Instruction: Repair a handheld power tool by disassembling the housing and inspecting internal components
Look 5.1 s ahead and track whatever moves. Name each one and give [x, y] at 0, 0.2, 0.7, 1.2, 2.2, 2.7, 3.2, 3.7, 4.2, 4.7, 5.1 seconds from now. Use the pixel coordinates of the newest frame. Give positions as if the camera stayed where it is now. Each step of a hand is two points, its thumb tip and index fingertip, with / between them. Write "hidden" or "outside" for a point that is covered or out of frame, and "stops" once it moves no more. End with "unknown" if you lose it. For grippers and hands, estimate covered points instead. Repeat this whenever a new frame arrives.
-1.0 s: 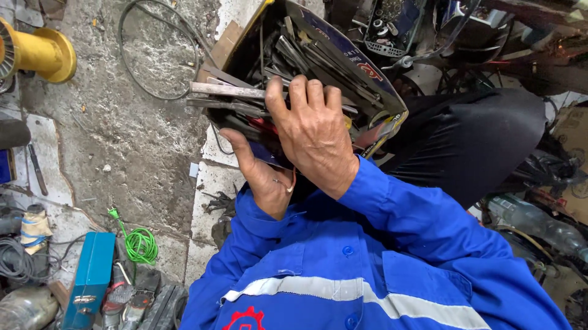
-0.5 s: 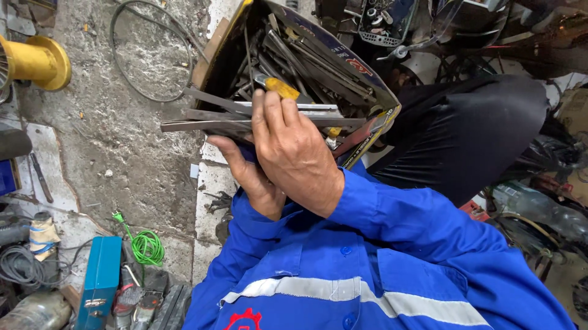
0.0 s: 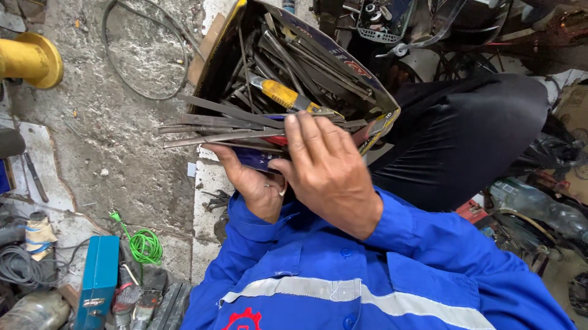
dark blue and yellow cardboard box of tools: [290, 84] [291, 85] [288, 93] [285, 91] [283, 103] [287, 92] stops
bunch of flat metal files and blades: [253, 126] [252, 123] [246, 123] [245, 128] [258, 91] [220, 125] [225, 130] [233, 133] stops
yellow utility knife: [283, 94] [284, 87] [299, 84] [269, 91] [250, 105] [242, 111] [249, 116] [258, 119] stops
right hand: [267, 164]/[291, 117] [282, 155]/[318, 98] [290, 130]/[319, 80] [284, 132]/[289, 102] [294, 101]/[291, 63] [266, 147]/[253, 102] [256, 164]/[271, 121] [354, 129]/[338, 109] [325, 125]/[318, 114] [304, 115]/[314, 81] [298, 134]/[303, 95]

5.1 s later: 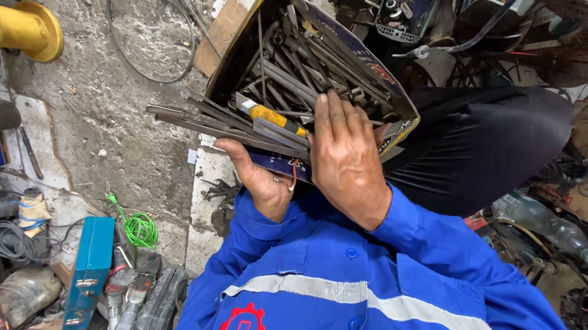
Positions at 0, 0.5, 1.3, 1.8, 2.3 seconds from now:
right hand: [313, 135]/[323, 95] [313, 147]/[310, 113] [343, 114]/[352, 76] [341, 103]/[340, 74] [316, 86]/[334, 73]

